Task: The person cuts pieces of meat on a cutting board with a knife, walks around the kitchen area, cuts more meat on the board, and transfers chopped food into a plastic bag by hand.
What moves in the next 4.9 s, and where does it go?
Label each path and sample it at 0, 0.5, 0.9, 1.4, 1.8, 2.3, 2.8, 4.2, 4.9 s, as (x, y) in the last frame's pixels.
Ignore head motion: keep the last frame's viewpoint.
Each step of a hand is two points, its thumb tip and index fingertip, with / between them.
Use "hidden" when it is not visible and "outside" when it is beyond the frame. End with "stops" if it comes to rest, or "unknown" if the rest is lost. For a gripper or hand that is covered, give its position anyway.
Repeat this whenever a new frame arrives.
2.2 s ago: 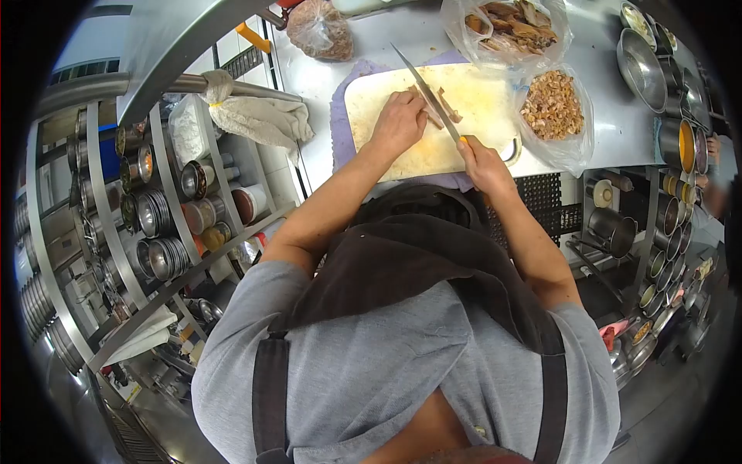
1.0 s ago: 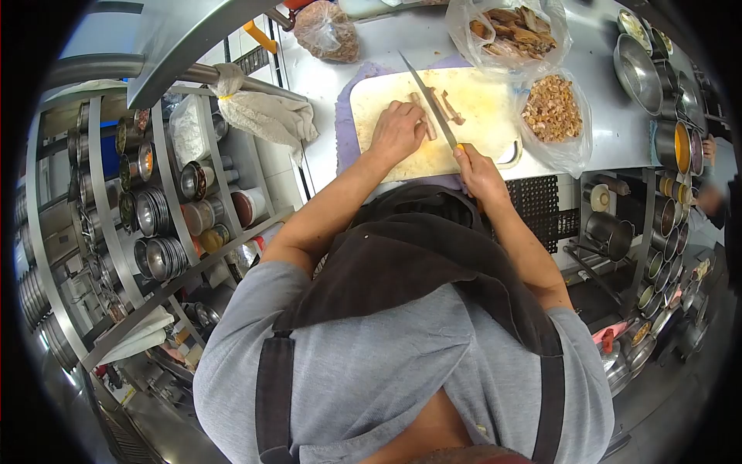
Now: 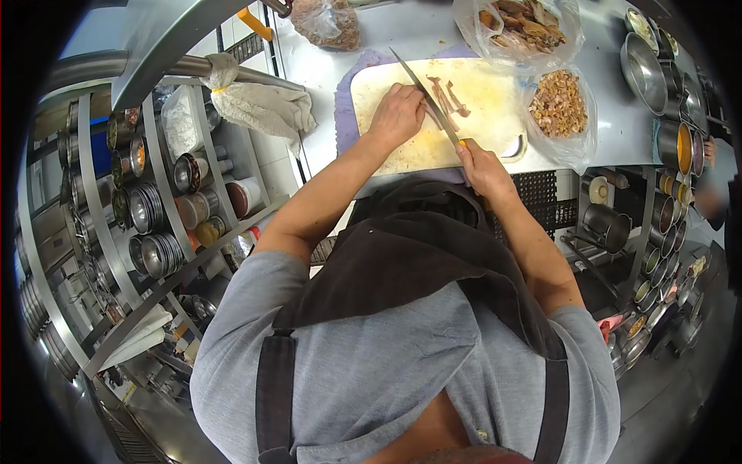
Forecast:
long knife with yellow handle: (437, 109) (423, 90) (428, 96) (450, 114) (486, 132) (488, 136) (469, 136) (475, 119) (464, 120)
pinkish cooked meat strips: (435, 104) (436, 99) (438, 100) (440, 101) (452, 112) (452, 113) (447, 116) (430, 124) (441, 118)
right hand: (461, 144)/(464, 146) (444, 118)/(448, 118) (442, 123)/(447, 123) (473, 150)/(473, 146) (497, 168)/(494, 171) (496, 171)/(494, 168) (478, 167)/(481, 163) (489, 157)/(488, 159) (480, 155)/(480, 152)

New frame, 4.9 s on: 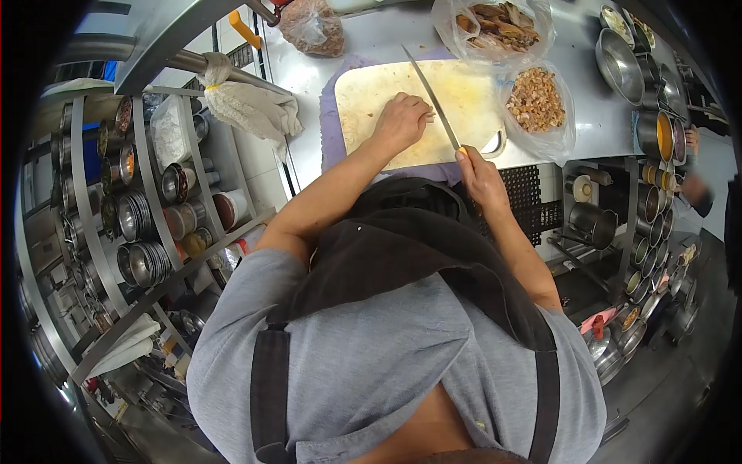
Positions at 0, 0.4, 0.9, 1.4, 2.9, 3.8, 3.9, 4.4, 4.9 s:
long knife with yellow handle: (444, 118) (444, 116) (424, 98) (436, 117) (429, 89) (421, 111) (414, 103) (427, 123) (427, 110)
left hand: (425, 114)/(427, 109) (424, 114)/(423, 110) (424, 112)/(426, 108) (420, 117)/(420, 110) (421, 128)/(415, 114) (414, 119)/(413, 112) (413, 119)/(412, 112) (413, 123)/(410, 114) (413, 126)/(410, 114)
right hand: (461, 150)/(461, 149) (460, 150)/(461, 150) (440, 124)/(443, 127) (455, 147)/(457, 144) (446, 117)/(447, 115) (438, 136)/(442, 133) (433, 127)/(437, 125) (447, 147)/(451, 146) (446, 135)/(449, 134)

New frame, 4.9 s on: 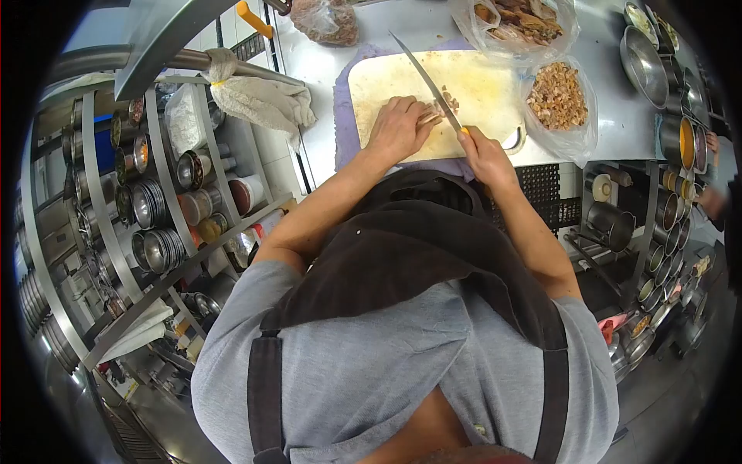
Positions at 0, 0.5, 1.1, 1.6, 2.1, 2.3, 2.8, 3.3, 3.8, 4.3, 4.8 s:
long knife with yellow handle: (443, 103) (428, 99) (428, 109) (439, 121) (428, 105) (438, 121) (425, 107) (412, 106) (416, 120) stops
left hand: (429, 119)/(426, 107) (428, 120)/(427, 109) (426, 119)/(422, 112) (424, 121)/(416, 114) (420, 122)/(418, 115) (418, 122)/(413, 119) (421, 125)/(418, 119) (415, 127)/(414, 121) (415, 126)/(413, 124) (409, 129)/(408, 123) (407, 130)/(406, 129)
right hand: (462, 130)/(466, 129) (445, 122)/(450, 121) (442, 131)/(448, 130) (462, 150)/(465, 147) (444, 126)/(448, 126) (462, 150)/(464, 148) (441, 130)/(445, 129) (428, 127)/(434, 126) (441, 144)/(445, 141) (446, 147)/(449, 146) (443, 143)/(445, 140)

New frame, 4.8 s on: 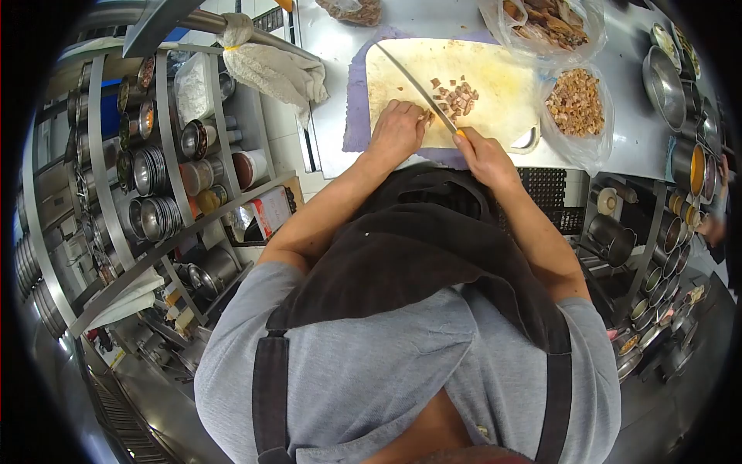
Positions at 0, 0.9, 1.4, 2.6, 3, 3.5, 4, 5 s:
long knife with yellow handle: (435, 107) (419, 103) (496, 117) (481, 116) (502, 141) (515, 154) (493, 144) (564, 184)
pinkish cooked meat strips: (452, 100) (452, 99) (446, 100) (446, 100) (446, 100) (446, 100) (442, 101) (583, 107)
left hand: (421, 116)/(420, 115) (425, 117)/(422, 116) (423, 90)/(419, 70) (406, 61)/(405, 47) (459, 16)/(461, 15) (442, 6)/(442, 5) (434, 75)/(434, 59) (593, 102)/(597, 87)
right hand: (458, 133)/(459, 131) (441, 124)/(447, 123) (497, 153)/(508, 142) (499, 156)/(503, 140) (513, 188)/(520, 173) (518, 203)/(526, 189) (508, 185)/(513, 170) (547, 216)/(567, 193)

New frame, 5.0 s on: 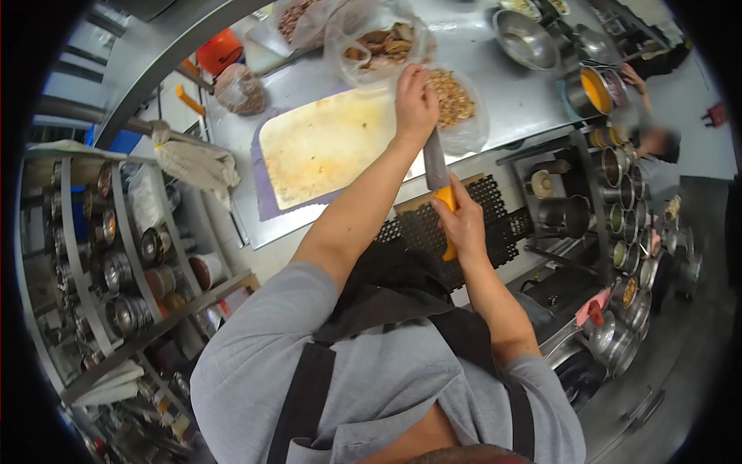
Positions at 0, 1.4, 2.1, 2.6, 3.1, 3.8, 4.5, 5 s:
long knife with yellow handle: (436, 166) (406, 161) (409, 158) (403, 160) (397, 161) (339, 156) (324, 139) (320, 143)
browned meat chunk: hidden hidden hidden (331, 68) (299, 127) (309, 143) (309, 140) (302, 150)
left hand: (424, 84)/(422, 70) (396, 36)/(399, 33) (394, 17)/(389, 11) (323, 74)/(329, 68) (303, 122)/(299, 113) (309, 142)/(305, 134) (312, 140)/(308, 132) (291, 149)/(289, 142)
right hand: (434, 200)/(445, 173) (423, 196)/(426, 174) (431, 191)/(430, 168) (414, 199)/(417, 178) (396, 193)/(408, 180) (349, 175)/(356, 174) (331, 148)/(336, 151) (327, 153)/(333, 148)

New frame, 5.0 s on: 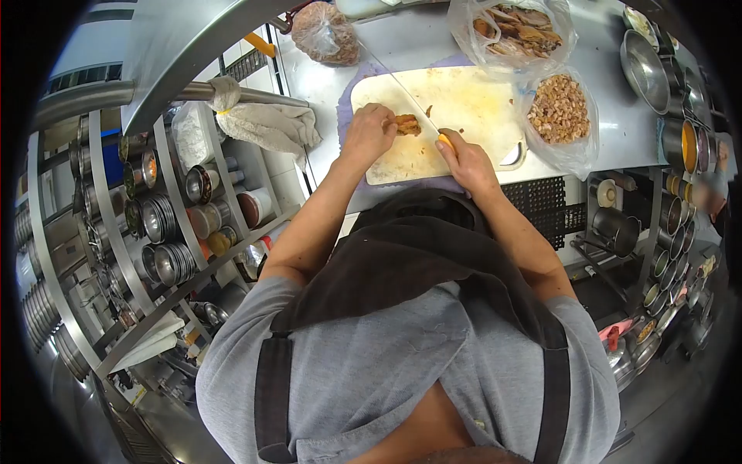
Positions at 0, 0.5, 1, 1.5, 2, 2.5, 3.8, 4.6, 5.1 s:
long knife with yellow handle: (424, 118) (472, 111) (476, 112) (476, 112) (476, 112) (476, 112) (476, 112) (476, 112) hidden
left hand: (394, 122)/(391, 113) (419, 108)/(419, 108) (348, 128)/(346, 126) (292, 245)/(289, 244) (258, 223)/(256, 222) (236, 204)/(237, 204) (213, 74)/(213, 77) (200, 34)/(203, 34) (187, 34)/(188, 36)
right hand: (440, 141)/(445, 133) (496, 161)/(507, 147) (489, 255)/(494, 249) (467, 261)/(471, 258) (399, 275)/(404, 274) (248, 192)/(255, 184) (237, 43)/(246, 38) outside outside

